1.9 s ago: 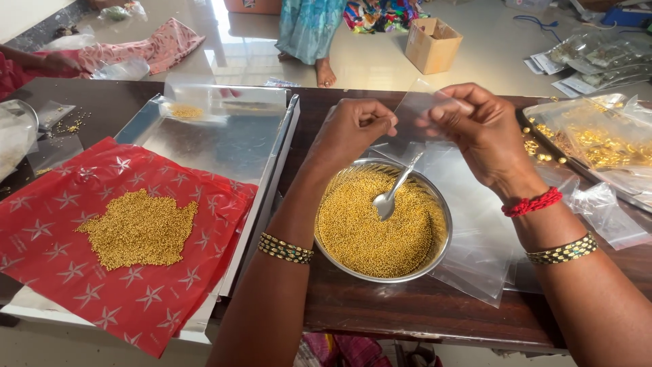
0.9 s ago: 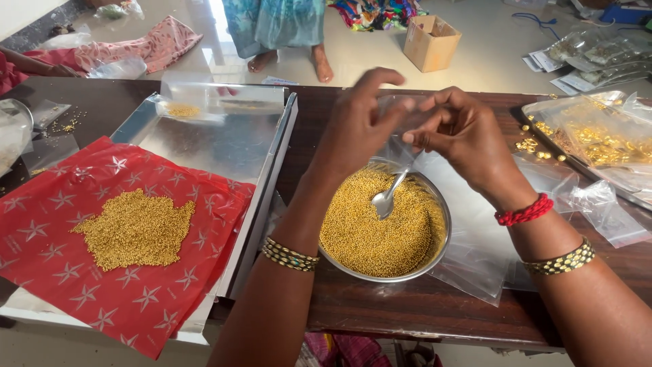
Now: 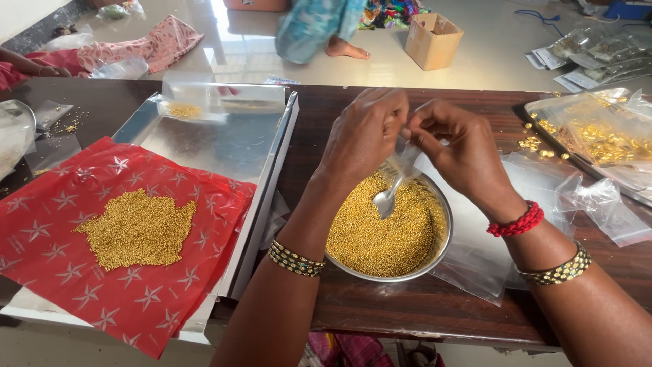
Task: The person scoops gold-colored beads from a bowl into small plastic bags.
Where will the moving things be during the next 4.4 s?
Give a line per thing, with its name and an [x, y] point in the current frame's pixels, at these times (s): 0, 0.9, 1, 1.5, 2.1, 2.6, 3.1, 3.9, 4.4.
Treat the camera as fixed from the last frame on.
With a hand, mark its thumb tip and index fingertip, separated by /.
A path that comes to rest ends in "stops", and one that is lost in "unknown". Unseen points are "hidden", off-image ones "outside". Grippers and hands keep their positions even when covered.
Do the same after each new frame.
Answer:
metal spoon: [396, 186] [396, 186] [396, 186] [385, 183] [399, 157] [382, 174] [383, 176] [395, 168] [405, 163]
small clear plastic bag: [401, 155] [380, 129] [377, 129] [365, 127] [348, 122] [349, 126] [350, 127] [353, 132] [356, 170]
left hand: [395, 115]/[394, 112] [364, 108]/[373, 105] [362, 108]/[370, 102] [349, 103]/[355, 102] [325, 90]/[333, 95] [323, 92]/[331, 100] [327, 99]/[335, 101] [332, 90]/[342, 99] [348, 131]/[353, 140]
right hand: [409, 134]/[413, 131] [411, 135]/[416, 111] [407, 154]/[410, 127] [397, 159]/[390, 134] [409, 135]/[414, 132] [389, 155]/[396, 142] [393, 156]/[394, 142] [407, 143]/[406, 134] [417, 137]/[415, 130]

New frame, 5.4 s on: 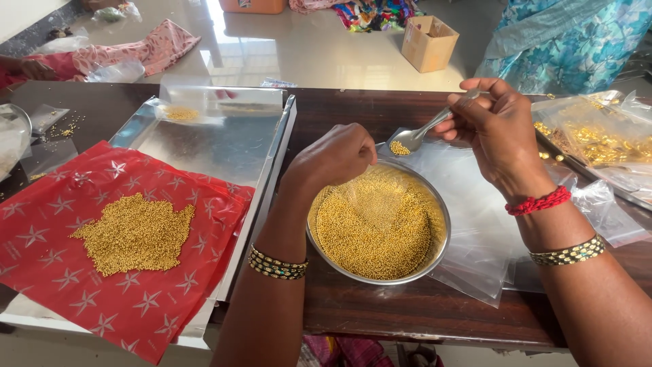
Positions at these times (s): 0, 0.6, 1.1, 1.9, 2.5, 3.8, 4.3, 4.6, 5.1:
metal spoon: [430, 125] [424, 128] [424, 127] [424, 127] [423, 129] [422, 128] [421, 128] [420, 129] [445, 123]
left hand: [365, 160]/[371, 166] [373, 157]/[372, 164] [371, 158]/[372, 165] [373, 159]/[373, 166] [374, 159]/[373, 166] [373, 157]/[369, 167] [370, 155]/[371, 163] [371, 155]/[373, 159] [359, 142]/[371, 148]
right hand: [457, 96]/[464, 86] [445, 101]/[454, 85] [445, 101]/[453, 86] [444, 101]/[453, 85] [442, 103]/[451, 87] [441, 101]/[451, 82] [438, 102]/[450, 81] [436, 104]/[449, 83] [467, 97]/[478, 81]

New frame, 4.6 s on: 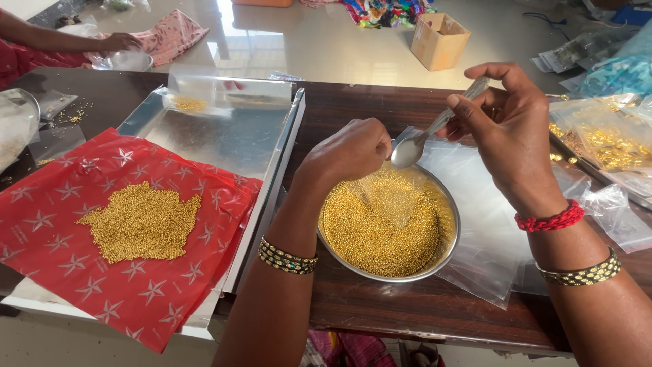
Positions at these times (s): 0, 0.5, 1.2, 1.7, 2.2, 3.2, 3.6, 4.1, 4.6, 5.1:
metal spoon: [435, 125] [460, 120] [415, 166] [408, 166] [407, 161] [403, 162] [404, 163] [405, 170] [412, 171] [411, 173]
small clear plastic bag: [388, 194] [386, 180] [387, 115] [214, 90] [193, 86] [205, 82] [197, 89] stops
left hand: [382, 151]/[383, 155] [370, 137]/[381, 144] [356, 93]/[348, 98] [197, 82]/[196, 85] [176, 74]/[173, 77] [219, 101]/[170, 61] [223, 94]/[176, 57] [322, 84]/[303, 52] [372, 132]/[360, 127] [363, 156]/[355, 141]
right hand: [452, 100]/[467, 79] [484, 94]/[495, 77] [420, 144]/[420, 138] [415, 147]/[414, 139] [411, 143]/[412, 131] [405, 146]/[408, 128] [404, 147]/[407, 127] [411, 154]/[412, 145] [432, 135]/[432, 142] [440, 135]/[445, 135]

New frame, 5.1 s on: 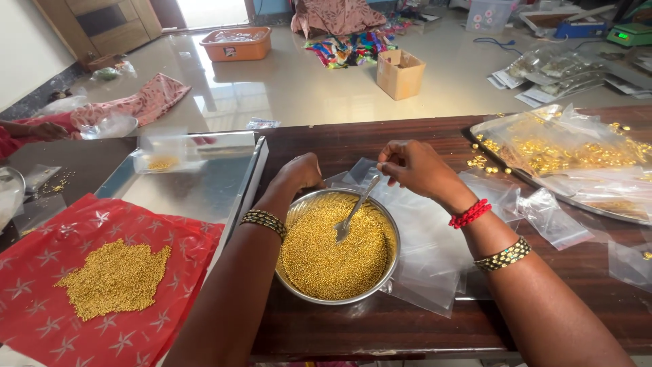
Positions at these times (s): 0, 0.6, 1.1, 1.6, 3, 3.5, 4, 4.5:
metal spoon: [359, 204] [356, 208] [356, 208] [356, 208] [356, 208] [350, 206] [322, 218] [336, 206]
small clear plastic bag: [332, 182] [336, 150] [342, 145] [345, 168] [337, 169] [319, 171] [307, 171] [304, 174]
left hand: [325, 191]/[317, 177] [316, 141]/[311, 124] [329, 150]/[324, 132] [348, 154]/[340, 124] [325, 155]/[330, 152] [305, 148]/[312, 151] [291, 144]/[299, 148] [291, 146]/[300, 153]
right hand: [379, 166]/[385, 166] [378, 146]/[376, 130] [367, 156]/[364, 138] [354, 171]/[358, 151] [343, 168]/[337, 152] [362, 182]/[356, 164] [330, 215]/[330, 209] [342, 192]/[340, 172]

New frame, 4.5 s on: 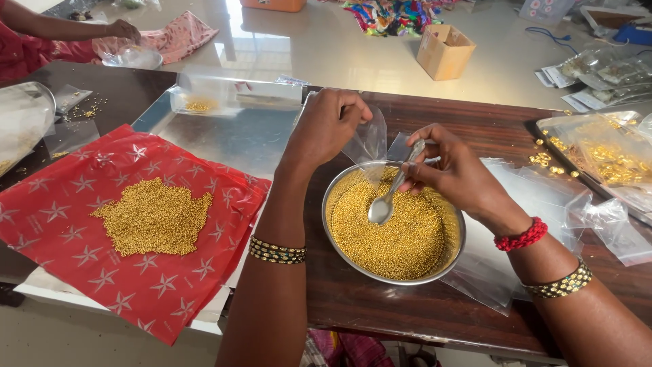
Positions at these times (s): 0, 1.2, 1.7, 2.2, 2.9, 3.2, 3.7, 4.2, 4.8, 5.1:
metal spoon: [397, 181] [401, 175] [407, 170] [443, 132] [456, 124] stops
small clear plastic bag: [367, 141] [367, 145] [366, 144] [376, 189] [400, 194] stops
left hand: [360, 107]/[366, 117] [362, 111]/[370, 120] [363, 111]/[370, 121] [374, 151]/[381, 156] [403, 160]/[385, 167] stops
right hand: [408, 168]/[408, 146] [423, 153]/[415, 140] [431, 148]/[421, 136] [472, 118]/[476, 105] [484, 107]/[497, 84] [485, 106]/[496, 84] stops

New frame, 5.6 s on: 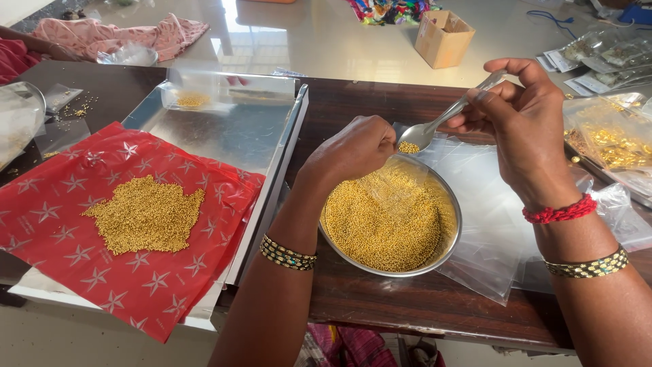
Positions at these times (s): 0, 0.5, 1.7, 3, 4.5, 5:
metal spoon: [447, 113] [446, 114] [447, 114] [449, 112] [461, 109] [441, 121]
small clear plastic bag: [394, 186] [393, 186] [393, 186] [392, 186] [391, 185] [277, 116]
left hand: [393, 151]/[380, 159] [393, 150]/[385, 160] [391, 150]/[381, 159] [391, 152]/[381, 160] [394, 146]/[394, 152] [269, 84]/[269, 90]
right hand: [476, 93]/[487, 67] [475, 93]/[487, 68] [474, 93]/[485, 69] [475, 92]/[489, 65] [491, 90]/[507, 67] [470, 101]/[473, 87]

